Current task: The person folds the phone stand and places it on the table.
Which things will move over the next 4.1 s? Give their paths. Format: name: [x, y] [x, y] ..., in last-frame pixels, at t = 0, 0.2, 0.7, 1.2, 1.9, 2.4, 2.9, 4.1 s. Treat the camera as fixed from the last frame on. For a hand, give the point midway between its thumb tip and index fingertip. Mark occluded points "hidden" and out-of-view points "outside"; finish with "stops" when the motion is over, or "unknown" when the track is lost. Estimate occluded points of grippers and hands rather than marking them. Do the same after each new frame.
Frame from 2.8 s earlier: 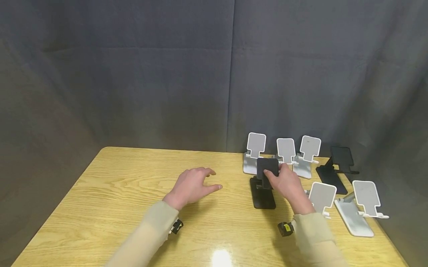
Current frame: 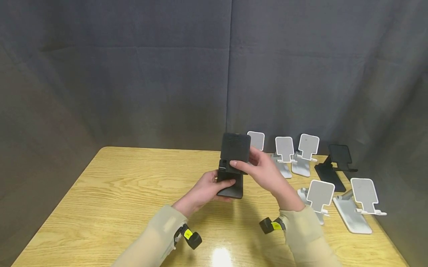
black folding phone stand: [233, 165] [233, 165] [233, 164] [235, 166] [232, 165] [232, 165] [228, 165] [224, 164]
left hand: [234, 176] [234, 176] [234, 176] [237, 177] [234, 175] [234, 175] [230, 171] [220, 154]
right hand: [233, 155] [232, 156] [231, 156] [233, 152] [245, 139] [244, 141] [240, 142] [234, 161]

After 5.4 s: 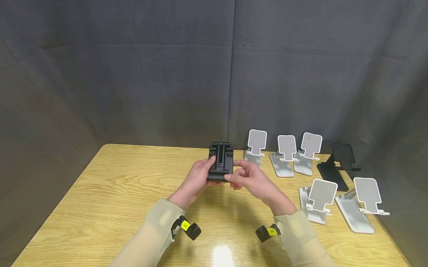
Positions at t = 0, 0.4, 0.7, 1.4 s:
black folding phone stand: [221, 162] [215, 160] [200, 157] [157, 154]
left hand: [220, 158] [213, 157] [199, 152] [158, 148]
right hand: [227, 168] [226, 170] [231, 169] [248, 155]

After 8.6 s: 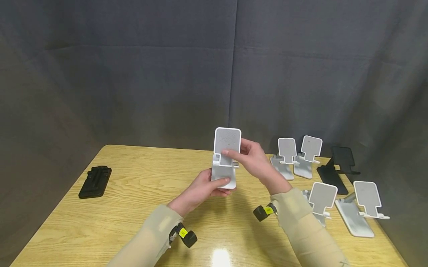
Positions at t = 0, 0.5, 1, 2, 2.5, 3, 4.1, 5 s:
white folding phone stand: [225, 158] [229, 159] [230, 161] [228, 163] [226, 164] [223, 165] stops
left hand: [230, 174] [233, 177] [235, 177] [234, 177] [231, 176] [229, 172] [221, 158] [223, 167]
right hand: [225, 148] [228, 146] [229, 146] [235, 138] [233, 141] [233, 148] [230, 155] [227, 162]

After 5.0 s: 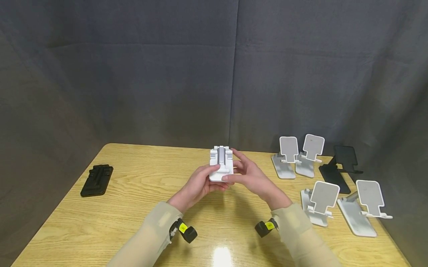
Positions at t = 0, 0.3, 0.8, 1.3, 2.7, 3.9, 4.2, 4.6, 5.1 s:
white folding phone stand: [221, 164] [221, 164] [219, 163] [196, 160] [128, 180] [128, 179] [128, 179] stops
left hand: [224, 166] [224, 166] [222, 164] [201, 161] [136, 178] [127, 178] [126, 179] [124, 176] [126, 163]
right hand: [228, 161] [228, 161] [229, 163] [248, 159] [311, 168] [320, 187] [319, 190] [316, 192] [312, 187]

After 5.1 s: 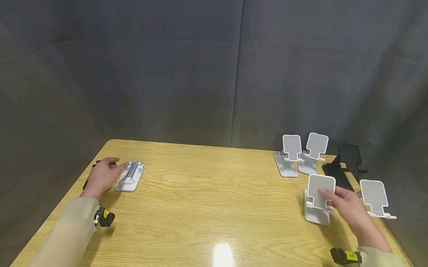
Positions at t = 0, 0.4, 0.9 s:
white folding phone stand: [319, 199] [313, 191] [301, 181]
left hand: [129, 159] [144, 156] [160, 155]
right hand: [315, 186] [311, 177] [298, 168]

